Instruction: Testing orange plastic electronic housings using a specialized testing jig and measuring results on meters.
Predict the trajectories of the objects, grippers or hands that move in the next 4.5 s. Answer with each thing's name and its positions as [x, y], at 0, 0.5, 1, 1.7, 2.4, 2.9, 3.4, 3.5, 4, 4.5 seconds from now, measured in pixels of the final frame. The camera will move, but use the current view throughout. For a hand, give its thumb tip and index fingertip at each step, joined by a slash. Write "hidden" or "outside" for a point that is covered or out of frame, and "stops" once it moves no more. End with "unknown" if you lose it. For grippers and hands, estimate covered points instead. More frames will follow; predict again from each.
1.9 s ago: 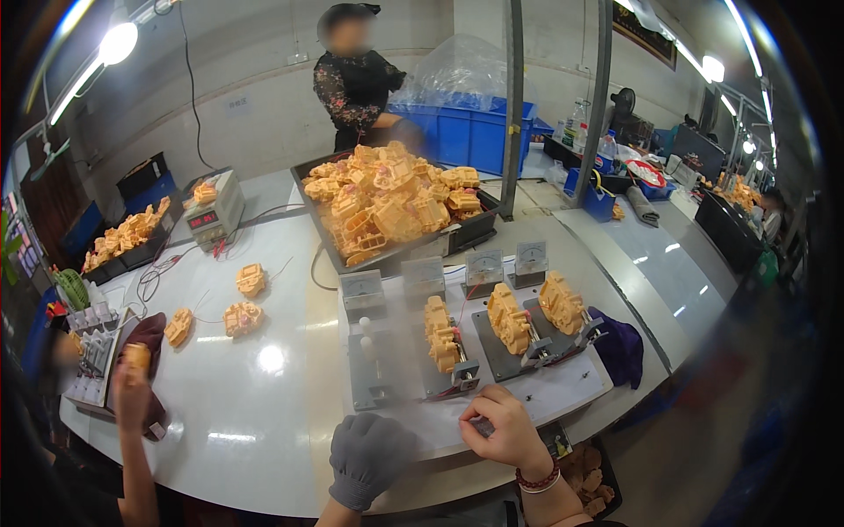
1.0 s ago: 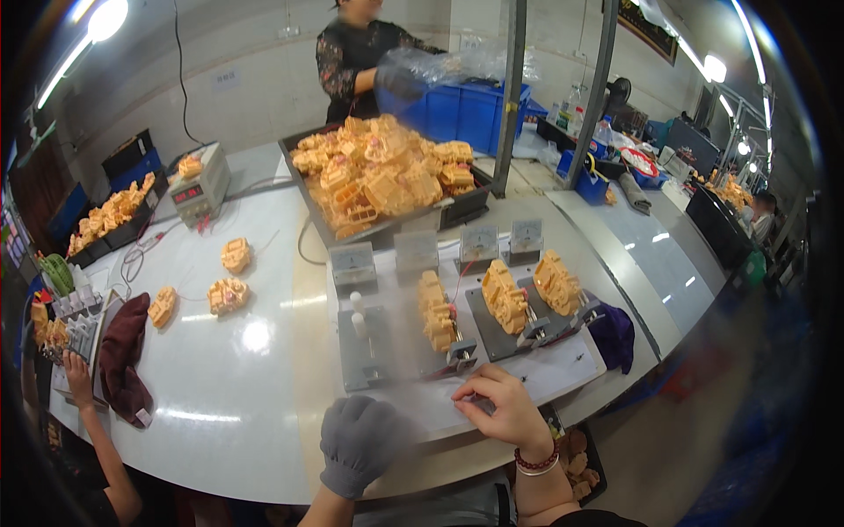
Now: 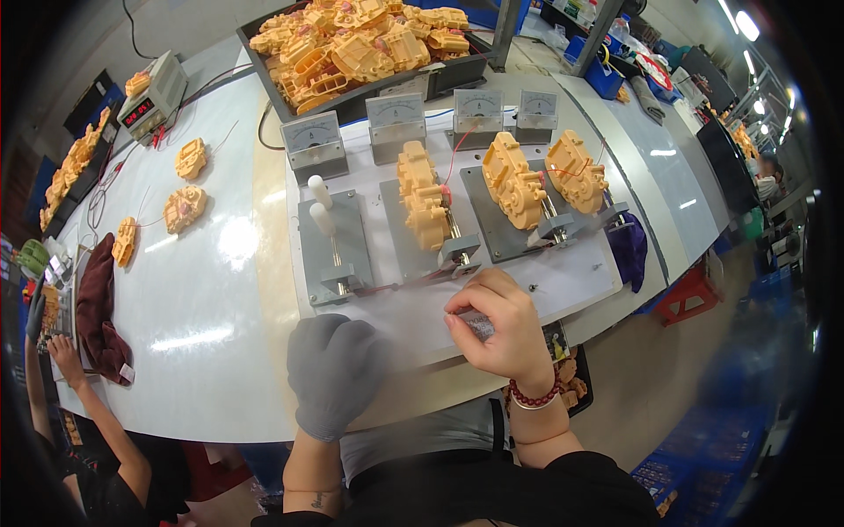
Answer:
orange plastic housing: [423, 195] [423, 195] [423, 195] [423, 195] [377, 139] hidden hidden hidden hidden hidden
right hand: [457, 316]/[458, 310] [459, 323]/[467, 318] [459, 315]/[463, 313] [454, 309]/[459, 302] [473, 313]/[490, 251] [563, 277]/[566, 256] [547, 284]/[554, 280] stops

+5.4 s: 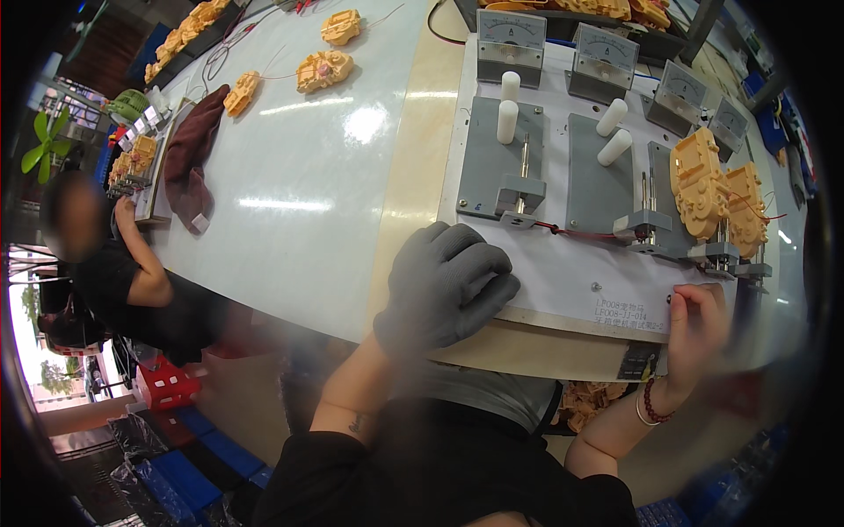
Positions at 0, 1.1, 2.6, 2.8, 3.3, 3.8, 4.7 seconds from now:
orange plastic housing: [698, 183] [698, 183] [223, 344] [275, 414] hidden hidden hidden
left hand: [501, 284]/[496, 269] [503, 283]/[496, 269] [233, 394]/[203, 307] [281, 411]/[272, 394] [257, 278]/[252, 285] [561, 267]/[537, 260] [562, 272]/[541, 257]
right hand: [679, 297]/[681, 293] [677, 300]/[681, 300] [707, 276]/[734, 244] [733, 286]/[756, 267] [735, 272]/[737, 270] [731, 284]/[730, 303] [731, 301]/[729, 291]

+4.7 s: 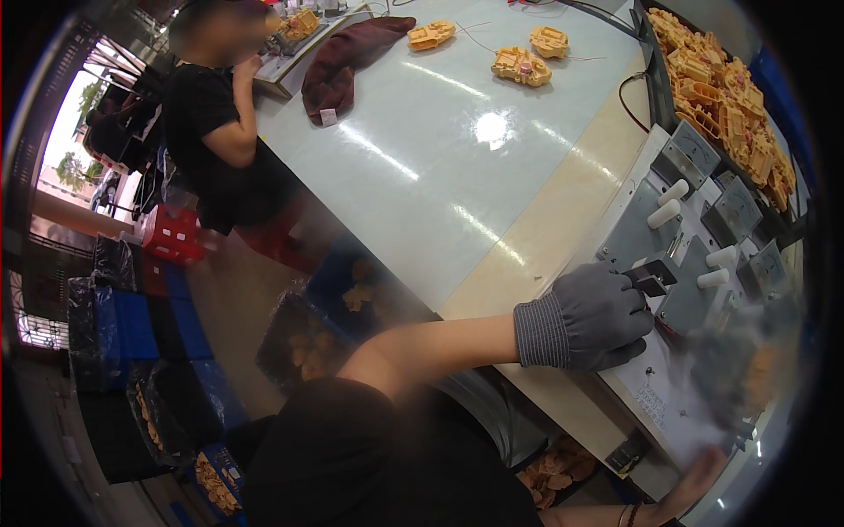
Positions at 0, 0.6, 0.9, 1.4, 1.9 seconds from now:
left hand: [635, 346]/[627, 325] [635, 346]/[627, 325] [629, 341]/[621, 325] [616, 416]/[629, 418] [750, 377]/[754, 387]
right hand: [708, 455]/[711, 447] [711, 447]/[712, 446] [708, 449]/[712, 443] [708, 442]/[731, 445] [713, 441]/[726, 444]

